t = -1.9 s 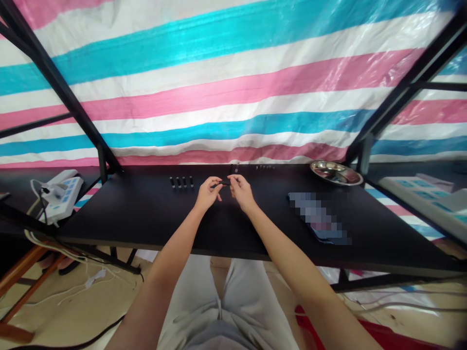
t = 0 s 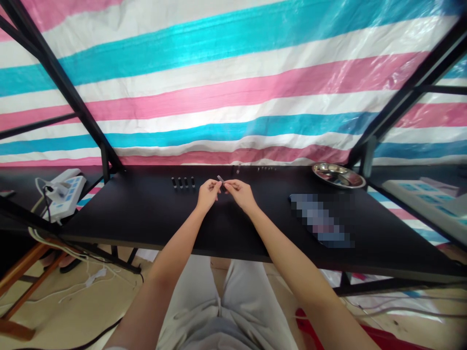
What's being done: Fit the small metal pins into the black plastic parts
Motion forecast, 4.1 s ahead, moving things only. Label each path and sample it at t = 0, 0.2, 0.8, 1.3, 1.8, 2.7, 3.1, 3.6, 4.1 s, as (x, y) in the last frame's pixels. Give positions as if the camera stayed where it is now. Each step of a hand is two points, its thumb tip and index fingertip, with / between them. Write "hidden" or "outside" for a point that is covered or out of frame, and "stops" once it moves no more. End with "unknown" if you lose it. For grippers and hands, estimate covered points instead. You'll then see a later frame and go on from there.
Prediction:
black plastic cap: (217, 186) (219, 186) (222, 188) (234, 173) stops
small silvery pin piece: (220, 179) (222, 180) (225, 188) (238, 173) stops
left hand: (222, 182)/(219, 187) (222, 183)/(219, 186) (220, 183)/(221, 186) (218, 187)/(219, 189) (221, 189)/(223, 192) (222, 190)/(223, 192) (221, 189)/(223, 192) (221, 190)/(223, 192) (206, 186)/(195, 172)
right hand: (224, 185)/(224, 184) (222, 188)/(223, 187) (221, 193)/(223, 192) (234, 178)/(235, 179) (232, 173)/(234, 173) unknown

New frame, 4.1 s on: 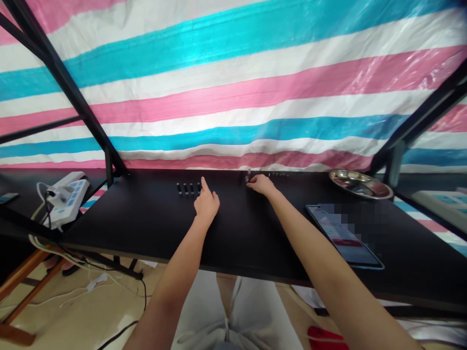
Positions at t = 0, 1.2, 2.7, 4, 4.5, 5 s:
black plastic cap: (198, 187) (211, 189) (230, 194) (223, 195) (219, 193) (219, 192)
small silvery pin piece: (199, 193) (217, 188) (237, 194) (233, 198) (250, 185) (246, 181)
left hand: (214, 194)/(202, 178) (211, 189)/(211, 187) (232, 192)/(229, 199) (230, 191)/(229, 193) (226, 190)/(223, 190) (227, 190)/(224, 191)
right hand: (248, 185)/(250, 183) (240, 193)/(239, 193) (240, 188)/(242, 185) (233, 200)/(230, 199) (252, 187)/(250, 184) (246, 183)/(248, 184)

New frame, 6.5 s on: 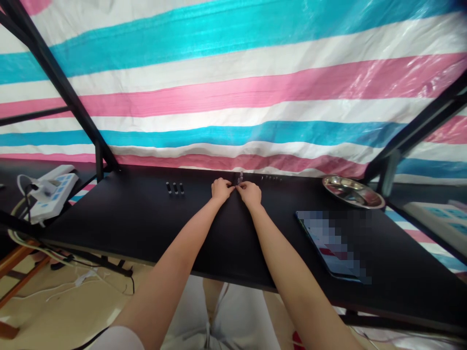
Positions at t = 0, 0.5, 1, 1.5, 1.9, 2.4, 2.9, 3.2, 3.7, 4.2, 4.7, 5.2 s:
black plastic cap: (182, 187) (182, 187) (181, 186) (181, 185) (206, 194) (219, 191) (217, 193) (217, 192) (214, 190) (212, 187) (202, 188) (204, 192)
small silvery pin piece: (182, 193) (182, 193) (192, 193) (203, 193) (212, 194) (225, 191) (229, 194) (228, 193) (221, 191) (222, 189) (225, 189) (239, 188)
left hand: (234, 187)/(231, 184) (226, 195)/(227, 191) (190, 188)/(188, 179) (188, 190)/(188, 183) (205, 190)/(203, 189) (217, 195)/(219, 189) (219, 195)/(219, 193) (216, 191)/(215, 191) (211, 188)/(210, 189) (216, 193)/(213, 187) (210, 188)/(207, 188) (213, 191)/(207, 191)
right hand: (237, 186)/(239, 186) (237, 187)/(239, 187) (242, 184)/(242, 183) (238, 190)/(237, 190) (229, 193)/(227, 192) (229, 189)/(224, 188) (235, 190)/(230, 185) (237, 188)/(231, 185) (223, 194)/(222, 191) (225, 194)/(222, 189) (230, 193)/(228, 192) (239, 192)/(239, 192)

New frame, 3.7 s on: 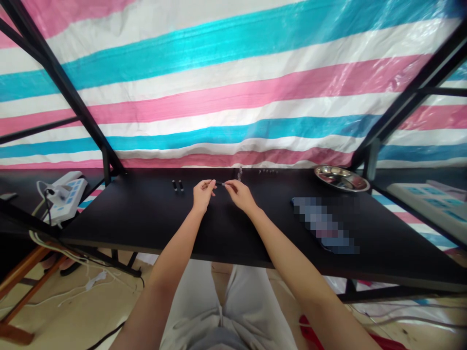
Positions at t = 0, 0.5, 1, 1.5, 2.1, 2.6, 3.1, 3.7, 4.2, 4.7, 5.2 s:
black plastic cap: (217, 184) (216, 181) (207, 183) (208, 186) (217, 187) (229, 181) (232, 181) (232, 181) (225, 187) (206, 186) hidden
small silvery pin piece: (224, 184) (225, 182) (227, 183) (240, 181) stops
left hand: (216, 181)/(215, 182) (220, 185)/(217, 181) (214, 181)/(211, 181) (217, 183)/(212, 185) (222, 187)/(221, 186) (233, 183)/(232, 182) (236, 182)/(233, 182) (237, 182)/(233, 181) (229, 187)/(228, 187) (208, 184)/(208, 179) (188, 185)/(176, 179)
right hand: (227, 185)/(225, 184) (228, 185)/(225, 182) (232, 185)/(231, 185) (241, 184)/(240, 185) (239, 184)/(239, 183) (239, 183)/(240, 183) (240, 184)/(240, 183) (240, 184)/(240, 184) (239, 184)/(240, 184) (239, 184)/(240, 184) (239, 189)/(242, 187)

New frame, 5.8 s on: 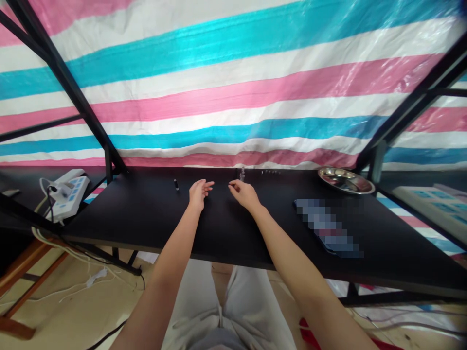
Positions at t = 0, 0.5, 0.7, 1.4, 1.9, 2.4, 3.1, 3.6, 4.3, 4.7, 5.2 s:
black plastic cap: (207, 186) (223, 185) (224, 185) (219, 186) (216, 188) (214, 188) (209, 184) (210, 184) (227, 190) (233, 183) (235, 185)
small silvery pin piece: hidden (228, 187) (230, 185) (227, 185) (223, 189) (224, 190) (243, 185) stops
left hand: (205, 181)/(204, 181) (220, 184)/(221, 183) (224, 186)/(223, 183) (215, 179)/(214, 191) (212, 178)/(212, 189) (221, 184)/(218, 188) (215, 182)/(212, 185) (216, 183)/(214, 185) (232, 191)/(231, 192) (237, 184)/(235, 184) (237, 187)/(234, 187)
right hand: (231, 187)/(229, 185) (231, 182)/(225, 178) (233, 181)/(227, 177) (233, 181)/(226, 178) (223, 191)/(222, 190) (224, 191)/(224, 191) (244, 189)/(242, 187) (240, 185)/(242, 186) (242, 189)/(247, 187) stops

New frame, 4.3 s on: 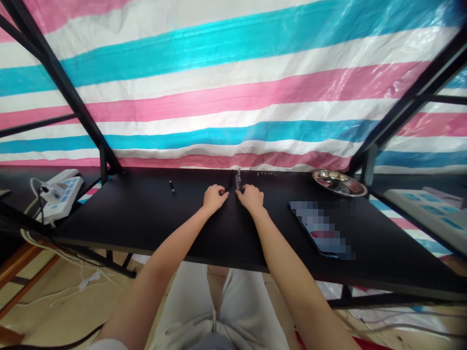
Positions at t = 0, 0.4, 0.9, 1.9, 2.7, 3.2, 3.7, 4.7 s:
black plastic cap: (223, 192) (229, 185) (230, 186) (230, 189) (230, 189) hidden hidden hidden
black plastic cap: (171, 185) (171, 185) (171, 185) (171, 186) (209, 195) (215, 198) (209, 199) (201, 196)
small silvery pin piece: (173, 191) (173, 191) (173, 191) hidden (217, 195) (222, 199) (216, 201) (241, 194)
left hand: (227, 193)/(226, 193) (233, 186)/(230, 186) (232, 189)/(230, 189) (184, 187)/(167, 183) (212, 195)/(207, 194) (216, 199)/(212, 198) (213, 194)/(210, 197) (208, 192)/(205, 195)
right hand: (238, 191)/(242, 189) (239, 190)/(242, 190) (239, 191)/(241, 192) (242, 184)/(242, 188) (220, 199)/(218, 206) (224, 197)/(223, 207) (218, 203)/(216, 200) (239, 198)/(239, 197)

